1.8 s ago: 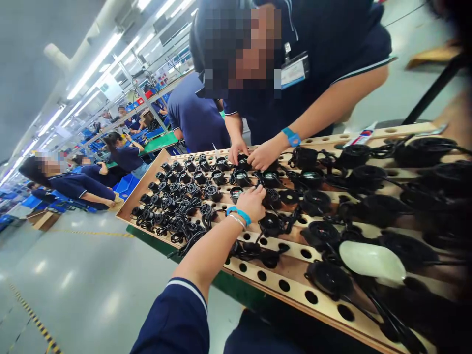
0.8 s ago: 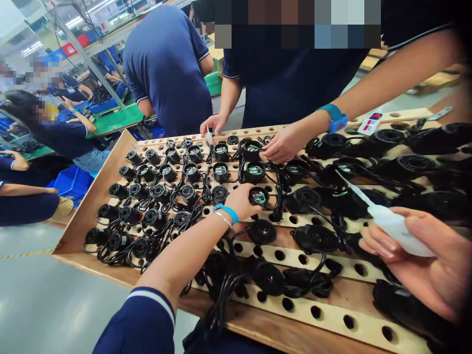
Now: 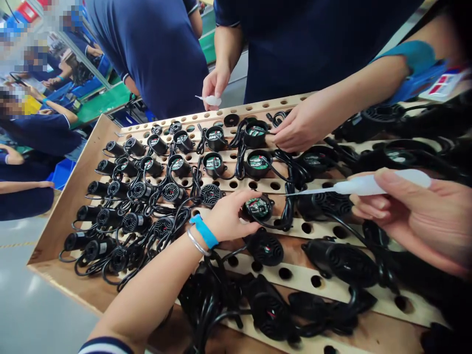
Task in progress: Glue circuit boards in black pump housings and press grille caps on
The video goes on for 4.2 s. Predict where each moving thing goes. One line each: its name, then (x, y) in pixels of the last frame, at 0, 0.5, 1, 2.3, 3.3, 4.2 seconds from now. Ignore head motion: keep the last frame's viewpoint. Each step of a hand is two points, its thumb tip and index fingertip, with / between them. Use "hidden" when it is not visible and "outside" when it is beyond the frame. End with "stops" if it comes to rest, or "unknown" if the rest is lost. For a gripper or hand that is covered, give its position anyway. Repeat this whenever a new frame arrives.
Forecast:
white glue bottle with long nozzle: (383, 184) hidden hidden (311, 195) (311, 195) (306, 193)
black pump housing with circuit board: (258, 209) (258, 211) (262, 212) (267, 214) (267, 213) (266, 209)
left hand: (260, 225)/(263, 196) (264, 201)/(262, 206) (270, 202)/(271, 202) (276, 205)/(280, 201) stops

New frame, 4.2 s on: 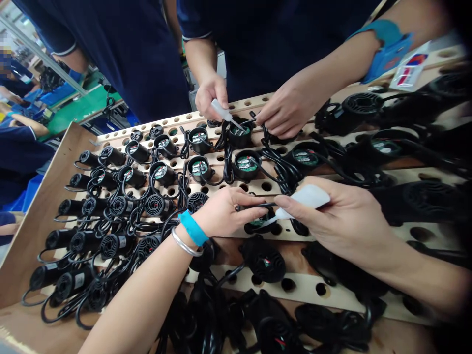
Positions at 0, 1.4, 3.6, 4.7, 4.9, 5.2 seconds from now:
black pump housing with circuit board: (260, 218) (254, 211) (286, 258) stops
left hand: (268, 213)/(275, 204) (258, 220)/(249, 190) outside/(293, 297) unknown

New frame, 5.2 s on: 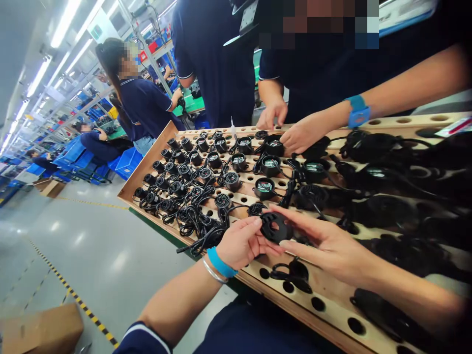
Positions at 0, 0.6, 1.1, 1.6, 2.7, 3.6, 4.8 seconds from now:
round black grille cap: (275, 227) (337, 181) (316, 174) (291, 169) hidden hidden hidden
left hand: (264, 220)/(274, 230) (277, 189)/(259, 186) (263, 195)/(264, 190) (263, 195)/(267, 194) (263, 197)/(269, 198) (264, 195)/(270, 199) (257, 185)/(256, 189)
right hand: (281, 238)/(267, 205) (330, 189)/(329, 169) (314, 178)/(304, 164) (286, 175)/(278, 159) (267, 179)/(261, 182) (274, 183)/(274, 184) unknown

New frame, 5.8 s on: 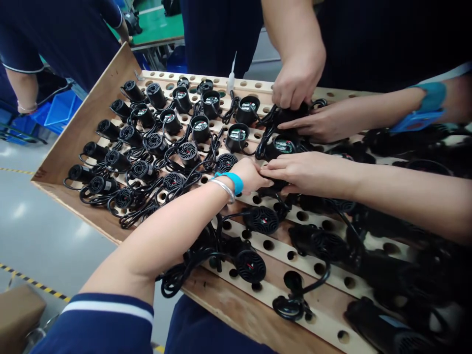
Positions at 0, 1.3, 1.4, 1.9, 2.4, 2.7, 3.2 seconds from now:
left hand: (272, 185)/(267, 186) (270, 176)/(267, 181) stops
right hand: (281, 185)/(259, 178) (282, 189)/(271, 166) (283, 190)/(273, 167) (285, 199)/(273, 183) (279, 184)/(291, 193) (275, 187)/(287, 197) (277, 187)/(279, 184)

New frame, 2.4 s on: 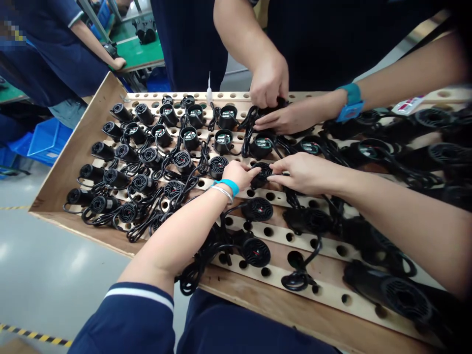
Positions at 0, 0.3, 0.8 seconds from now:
right hand: (267, 177)/(278, 182) (265, 180)/(276, 186) (266, 179)/(267, 176)

